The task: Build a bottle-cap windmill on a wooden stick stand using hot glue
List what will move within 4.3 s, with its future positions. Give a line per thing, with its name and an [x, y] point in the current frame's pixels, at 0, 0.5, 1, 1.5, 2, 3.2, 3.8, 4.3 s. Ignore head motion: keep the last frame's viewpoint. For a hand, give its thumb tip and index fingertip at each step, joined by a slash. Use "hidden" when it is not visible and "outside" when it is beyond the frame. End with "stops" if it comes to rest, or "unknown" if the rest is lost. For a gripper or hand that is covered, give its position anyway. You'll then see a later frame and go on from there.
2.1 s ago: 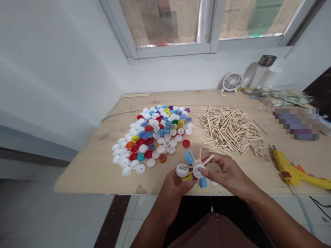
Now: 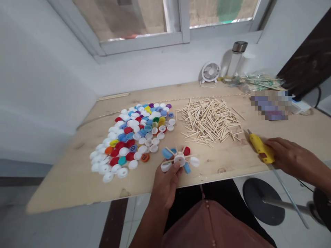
bottle-cap windmill wheel with stick spokes: [179, 160] [178, 163] [174, 163] [176, 165] [176, 164] [165, 162] [161, 161] [154, 160]
yellow hot glue gun: [262, 149] [236, 162] [218, 166] [218, 164] [219, 163] [249, 156] [265, 143] [256, 148]
left hand: [180, 161]/[176, 157] [183, 164]/[174, 158] [180, 164]/[171, 159] [182, 164]/[173, 159] [182, 165]/[173, 160] [168, 163]/[159, 157] [158, 161]/[160, 149] [152, 162]/[152, 158]
right hand: [269, 156]/[263, 145] [232, 170]/[224, 161] [214, 175]/[211, 171] [213, 172]/[213, 174] [214, 172]/[212, 173] [243, 163]/[240, 156] [269, 149]/[263, 139] [218, 160]/[210, 151]

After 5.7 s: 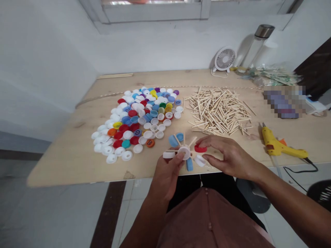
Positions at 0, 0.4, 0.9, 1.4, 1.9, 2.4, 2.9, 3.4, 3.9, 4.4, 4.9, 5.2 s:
bottle-cap windmill wheel with stick spokes: [184, 153] [187, 151] [188, 152] [187, 152] [193, 160] [172, 159] [140, 165] [145, 156] [174, 155] [190, 153] [188, 153] [187, 154]
yellow hot glue gun: [273, 143] [273, 143] [273, 143] [273, 143] [273, 143] [273, 143] [273, 143] [273, 143] [273, 143] [270, 142] [267, 156] [236, 168]
red bottle cap: [201, 148] [203, 147] [204, 148] [204, 148] [208, 164] [187, 163] [160, 168] [166, 159] [190, 162] [203, 156] [198, 151] [198, 150]
white bottle cap: [160, 135] [160, 135] [160, 135] [160, 135] [160, 135] [160, 135] [158, 134] [187, 144] [206, 150] stops
left hand: [183, 152]/[181, 149] [186, 150]/[186, 149] [188, 150]/[189, 150] [187, 150]/[184, 148] [195, 162]/[188, 154] [173, 160]/[173, 153] [137, 167]/[140, 159] [140, 158]/[144, 153] [173, 156]/[173, 149] [191, 154]/[187, 148] [193, 157]/[183, 146] [192, 157]/[182, 149]
right hand: [205, 156]/[197, 151] [206, 153]/[200, 150] [208, 154]/[203, 151] [215, 154]/[208, 141] [199, 155]/[198, 160] [192, 148]/[187, 145] [164, 137]/[162, 138] [189, 147]/[186, 146] [238, 154]/[233, 145] [279, 153]/[274, 139] [249, 163]/[246, 158] [226, 172]/[229, 175]

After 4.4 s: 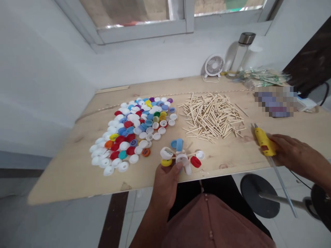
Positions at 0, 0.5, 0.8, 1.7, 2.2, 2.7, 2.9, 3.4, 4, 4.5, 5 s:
bottle-cap windmill wheel with stick spokes: [182, 160] [180, 160] [180, 161] [179, 161] [178, 160] [177, 160] [177, 160] [178, 160] [180, 163] [174, 163] [172, 163]
yellow hot glue gun: [265, 142] [256, 157] [226, 172] [219, 168] [221, 166] [222, 167] [221, 166] [237, 164] [272, 145] [268, 143] [266, 144]
red bottle cap: [195, 162] [192, 157] [192, 156] [190, 156] [190, 154] [190, 155] [189, 154] [193, 158] [196, 164] [190, 163] [188, 163]
left hand: [182, 161]/[179, 155] [185, 164]/[176, 153] [184, 164]/[176, 156] [183, 165]/[175, 156] [183, 163]/[174, 156] [184, 164]/[175, 157] [184, 165]/[175, 157] [180, 163]/[178, 158] [180, 164]/[178, 158] [173, 164]/[173, 156] [172, 165]/[170, 156]
right hand: [275, 153]/[268, 139] [240, 166]/[237, 161] [216, 177]/[220, 180] [211, 172]/[219, 177] [212, 172]/[223, 180] [213, 171]/[224, 179] [212, 171]/[223, 178] [226, 168]/[231, 170] [269, 150]/[268, 146] [276, 151]/[270, 143] [267, 148]/[264, 136]

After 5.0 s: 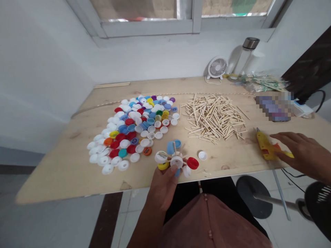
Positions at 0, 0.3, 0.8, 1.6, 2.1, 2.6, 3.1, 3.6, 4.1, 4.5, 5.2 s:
bottle-cap windmill wheel with stick spokes: [176, 163] [176, 164] [180, 166] [186, 164] [188, 163] [187, 162] [190, 173] [166, 173] [153, 165] [155, 164] [172, 160]
red bottle cap: [192, 163] [191, 164] [195, 166] [200, 170] [202, 172] [201, 172] [196, 187] [174, 183] [166, 173] [168, 171] [184, 168]
white bottle cap: [202, 155] [202, 155] [206, 152] [202, 158] [204, 159] [203, 158] [193, 165] [183, 171] [170, 161] [172, 159] [188, 156]
white bottle cap: [164, 130] [164, 130] [164, 130] [164, 130] [164, 130] [164, 130] [164, 130] [164, 130] [164, 130] [177, 138] [194, 152]
left hand: [176, 165]/[174, 156] [176, 166]/[173, 159] [182, 167]/[178, 161] [186, 164]/[185, 158] [189, 163]/[190, 159] [187, 162]/[188, 160] [194, 180]/[193, 167] [167, 174]/[166, 166] [151, 165]/[156, 160] [154, 164]/[157, 160] [173, 160]/[172, 156]
right hand: [267, 150]/[264, 139] [213, 164]/[206, 158] [209, 158]/[207, 158] [205, 166]/[199, 159] [204, 164]/[200, 161] [203, 168]/[199, 158] [195, 172]/[188, 157] [186, 141]/[182, 138] [166, 133]/[165, 133] [181, 140]/[182, 141] [227, 154]/[221, 151]

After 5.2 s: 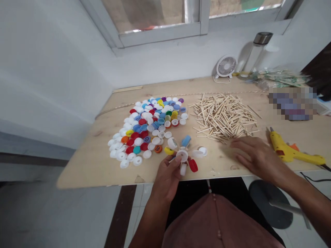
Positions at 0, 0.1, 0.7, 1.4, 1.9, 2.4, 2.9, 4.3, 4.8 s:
bottle-cap windmill wheel with stick spokes: [182, 156] [183, 156] [189, 157] [187, 158] [186, 157] [189, 157] stops
yellow hot glue gun: [282, 148] [282, 148] [284, 146] [292, 139] [249, 161] [242, 161] [235, 163] stops
red bottle cap: [193, 165] [194, 164] [199, 166] [198, 167] [195, 162] [197, 161] stops
white bottle cap: [197, 154] [199, 153] [204, 156] [203, 157] [199, 150] [202, 151] stops
left hand: [182, 156]/[182, 153] [184, 156]/[181, 152] [190, 158]/[186, 154] [186, 158]/[185, 155] [186, 157]/[182, 156] [190, 159]/[186, 155] stops
right hand: [236, 154]/[231, 150] [265, 153]/[258, 146] [294, 156]/[284, 143] [285, 151]/[284, 140] [239, 172]/[233, 162] [232, 173]/[229, 170] [226, 171]/[228, 174] [225, 168]/[228, 172] [226, 167]/[229, 172]

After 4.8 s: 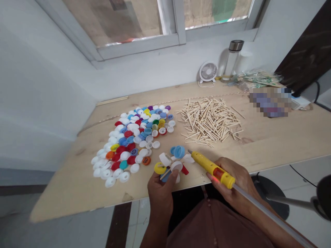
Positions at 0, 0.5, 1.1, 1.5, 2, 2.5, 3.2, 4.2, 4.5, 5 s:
bottle-cap windmill wheel with stick spokes: [176, 166] [173, 166] [163, 168] [164, 168] [163, 169] [162, 169] [166, 169] [179, 173] stops
yellow hot glue gun: [213, 169] [235, 167] [265, 146] [269, 140] [273, 142] [265, 144] [254, 148] stops
red bottle cap: [185, 169] [183, 169] [177, 172] [178, 173] [177, 173] [175, 173] [177, 175] [187, 182] stops
white bottle cap: [189, 159] [187, 158] [178, 160] [179, 161] [178, 161] [176, 162] [180, 163] [194, 171] stops
left hand: [177, 168]/[173, 167] [174, 166]/[170, 164] [162, 169]/[161, 163] [162, 170]/[162, 165] [161, 170]/[160, 165] [160, 170]/[161, 166] [164, 171]/[163, 168] [180, 173]/[179, 167] stops
right hand: [210, 174]/[214, 177] [226, 173]/[224, 170] [260, 153]/[260, 144] [274, 145]/[269, 139] [275, 149]/[271, 141] [277, 149]/[272, 144] [195, 162]/[189, 159] [199, 161]/[195, 161] [198, 161]/[193, 162] [196, 163]/[191, 162]

